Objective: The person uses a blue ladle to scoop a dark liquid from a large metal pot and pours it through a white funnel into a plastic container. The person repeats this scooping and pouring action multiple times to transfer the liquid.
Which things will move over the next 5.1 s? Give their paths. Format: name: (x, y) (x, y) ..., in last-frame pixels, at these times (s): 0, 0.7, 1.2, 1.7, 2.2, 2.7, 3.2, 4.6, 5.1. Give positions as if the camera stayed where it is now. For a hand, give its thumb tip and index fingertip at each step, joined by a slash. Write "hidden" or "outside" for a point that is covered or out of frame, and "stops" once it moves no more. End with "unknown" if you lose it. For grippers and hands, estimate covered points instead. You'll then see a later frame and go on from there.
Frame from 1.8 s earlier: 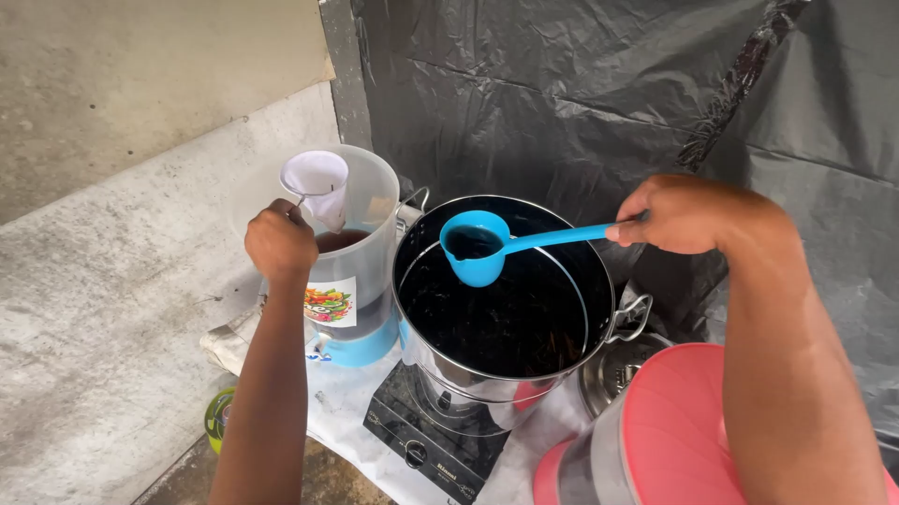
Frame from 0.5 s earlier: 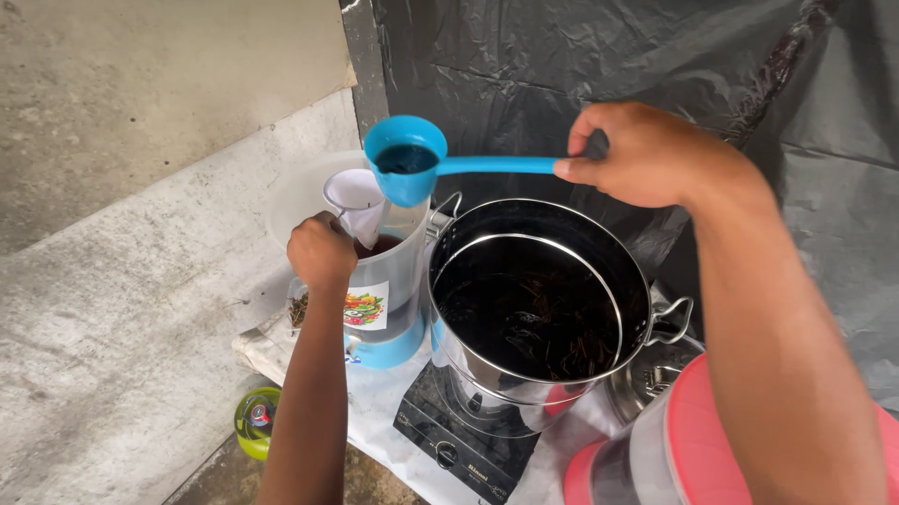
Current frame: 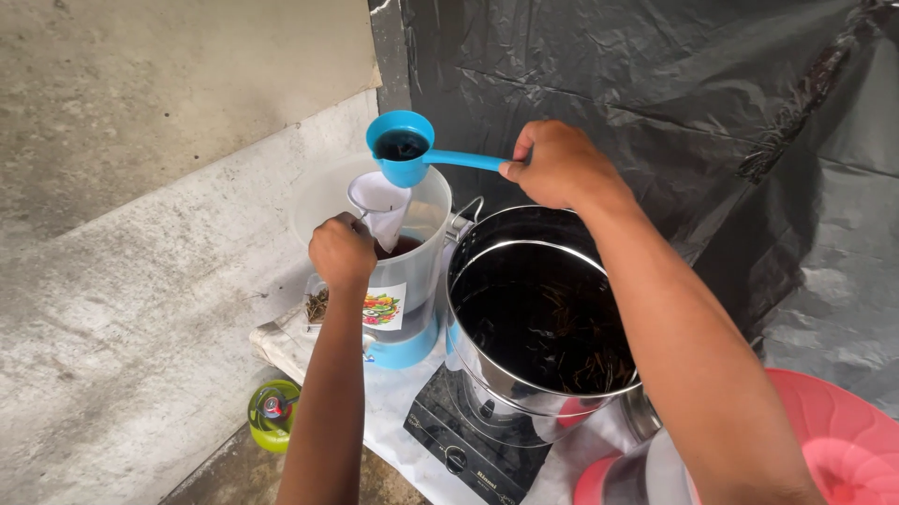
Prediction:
blue plastic ladle: (421, 154) (406, 156) (399, 160) (400, 168) (397, 172) stops
white cloth strainer funnel: (382, 206) (367, 210) (359, 213) (358, 216) (361, 220) stops
left hand: (353, 229)/(357, 232) (333, 230)/(334, 234) (325, 233)/(327, 239) stops
right hand: (510, 167)/(518, 163) (481, 174)/(483, 170) (471, 176)/(473, 173) (466, 189)/(465, 178) (463, 193)/(462, 182) (463, 192)/(462, 171) (465, 192)/(465, 170) (474, 196)/(469, 176) (474, 193)/(468, 179)

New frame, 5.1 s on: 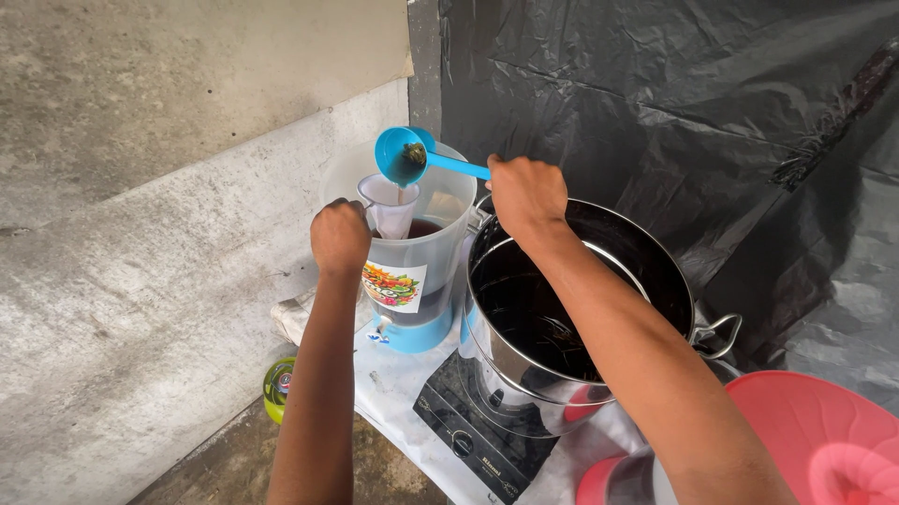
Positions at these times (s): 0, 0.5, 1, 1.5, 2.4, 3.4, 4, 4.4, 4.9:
blue plastic ladle: (426, 157) (424, 156) (423, 159) (422, 158) (435, 150) (583, 255) (546, 287) (541, 276) (557, 271)
white cloth strainer funnel: (391, 203) (391, 203) (391, 205) (392, 205) (393, 204) (405, 204) (409, 198) stops
left hand: (359, 215)/(358, 221) (360, 216)/(358, 220) (361, 217)/(359, 223) (361, 217)/(359, 222) (360, 217)/(359, 223) (366, 212)/(367, 219) (369, 211)/(373, 210) stops
right hand: (501, 180)/(496, 166) (505, 181)/(498, 167) (505, 182)/(495, 169) (505, 182)/(496, 167) (511, 182)/(516, 174) (732, 263)/(743, 282) (659, 311)/(648, 294) (645, 286)/(633, 275) (666, 298)/(667, 288)

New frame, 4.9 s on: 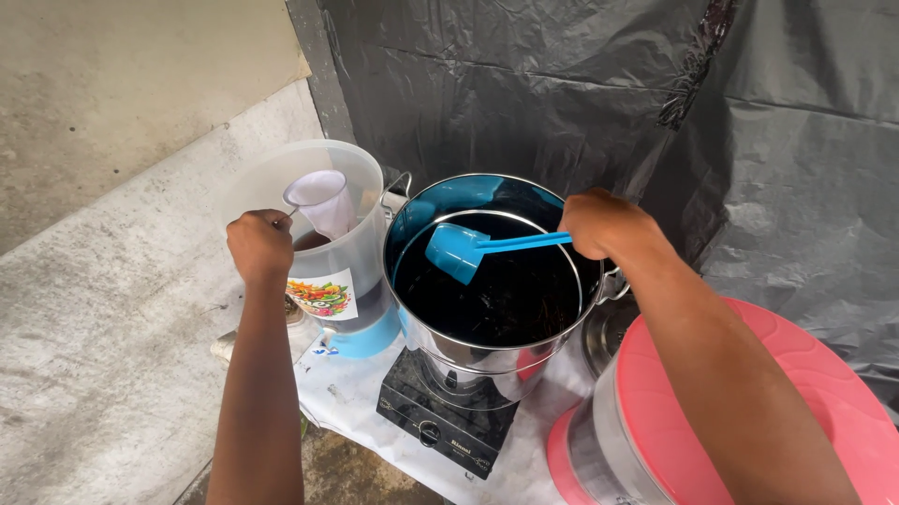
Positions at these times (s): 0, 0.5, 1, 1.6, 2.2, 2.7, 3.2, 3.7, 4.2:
blue plastic ladle: (478, 248) (487, 259) (494, 241) (494, 259) (501, 274) (492, 273) (493, 283) (501, 282) (489, 261)
right hand: (579, 254)/(580, 244) (596, 258)/(602, 254) (589, 253)/(603, 241) (576, 268)/(580, 240) (560, 284)/(556, 272) (548, 286)/(535, 285) (545, 290)/(533, 286) (579, 271)/(567, 262) (587, 269)/(570, 257)

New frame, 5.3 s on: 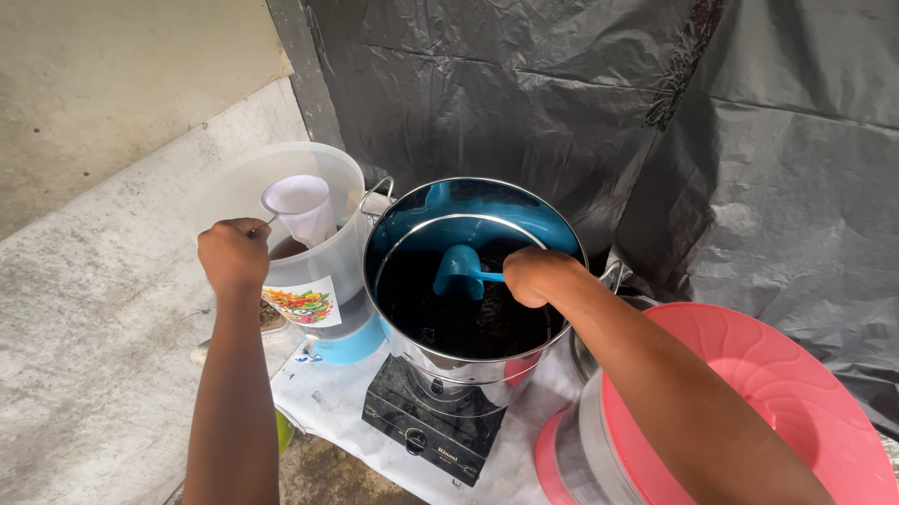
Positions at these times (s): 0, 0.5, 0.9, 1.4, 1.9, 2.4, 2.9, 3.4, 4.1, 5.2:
blue plastic ladle: (471, 274) (472, 278) (478, 285) (486, 314) (473, 311) (468, 274) (458, 259) (480, 271) (505, 307) (474, 254)
right hand: (532, 301)/(526, 293) (524, 300)/(525, 305) (522, 299)/(521, 296) (525, 292)/(540, 282) (527, 287)/(529, 281) (534, 256)/(541, 255) (539, 275)/(539, 267) (538, 281)/(531, 280) (549, 278)/(541, 276) (564, 233)/(597, 252)

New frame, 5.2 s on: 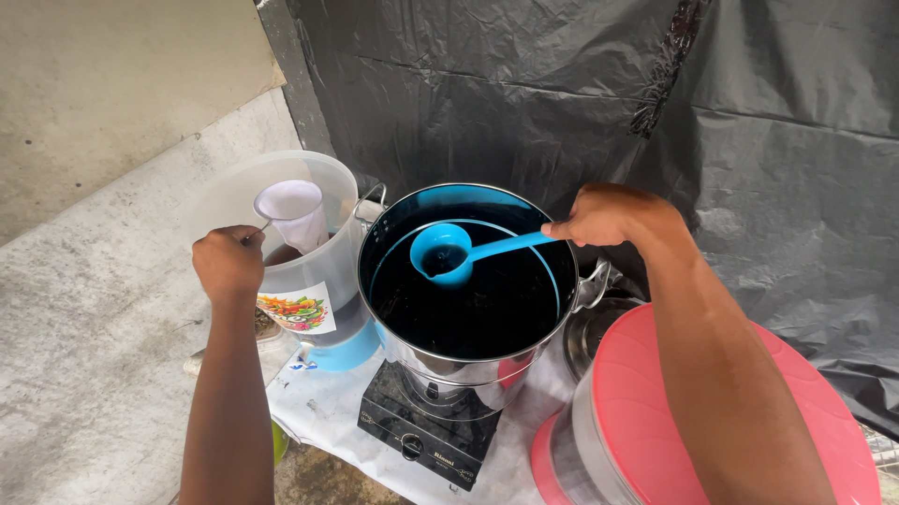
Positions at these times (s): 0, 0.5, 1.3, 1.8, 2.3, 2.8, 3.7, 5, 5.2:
blue plastic ladle: (466, 255) (463, 228) (465, 227) (456, 237) (448, 201) (425, 180) (330, 137) (300, 155) (298, 156)
left hand: (256, 240)/(259, 238) (255, 238)/(259, 236) (258, 234)/(259, 230) (259, 235)/(261, 232) (263, 229)/(266, 231) (261, 233)/(269, 229) (273, 233)/(275, 233) (261, 239)/(262, 239) (259, 239)/(261, 238)
right hand: (554, 234)/(585, 252) (562, 207)/(605, 233) (581, 212)/(605, 231) (568, 217)/(597, 236) (611, 194)/(607, 217) (598, 174)/(591, 207) (442, 148)/(442, 165) (388, 169)/(398, 168) (389, 169)/(399, 168)

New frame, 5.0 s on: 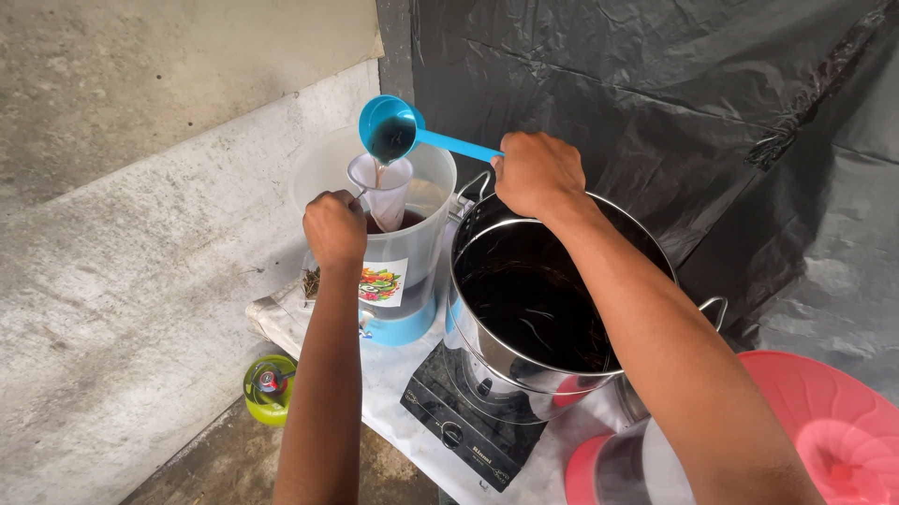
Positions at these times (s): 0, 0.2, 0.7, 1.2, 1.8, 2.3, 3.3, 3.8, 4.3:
blue plastic ladle: (416, 135) (413, 136) (413, 138) (414, 137) (421, 128) (407, 131) (443, 109) (564, 191) (577, 300)
right hand: (500, 163)/(506, 163) (501, 164)/(507, 164) (504, 166)/(509, 169) (505, 168)/(509, 164) (511, 166)/(515, 150) (500, 173)/(505, 152) (559, 166)/(559, 165) (762, 230)/(757, 259) (642, 299)/(648, 297)

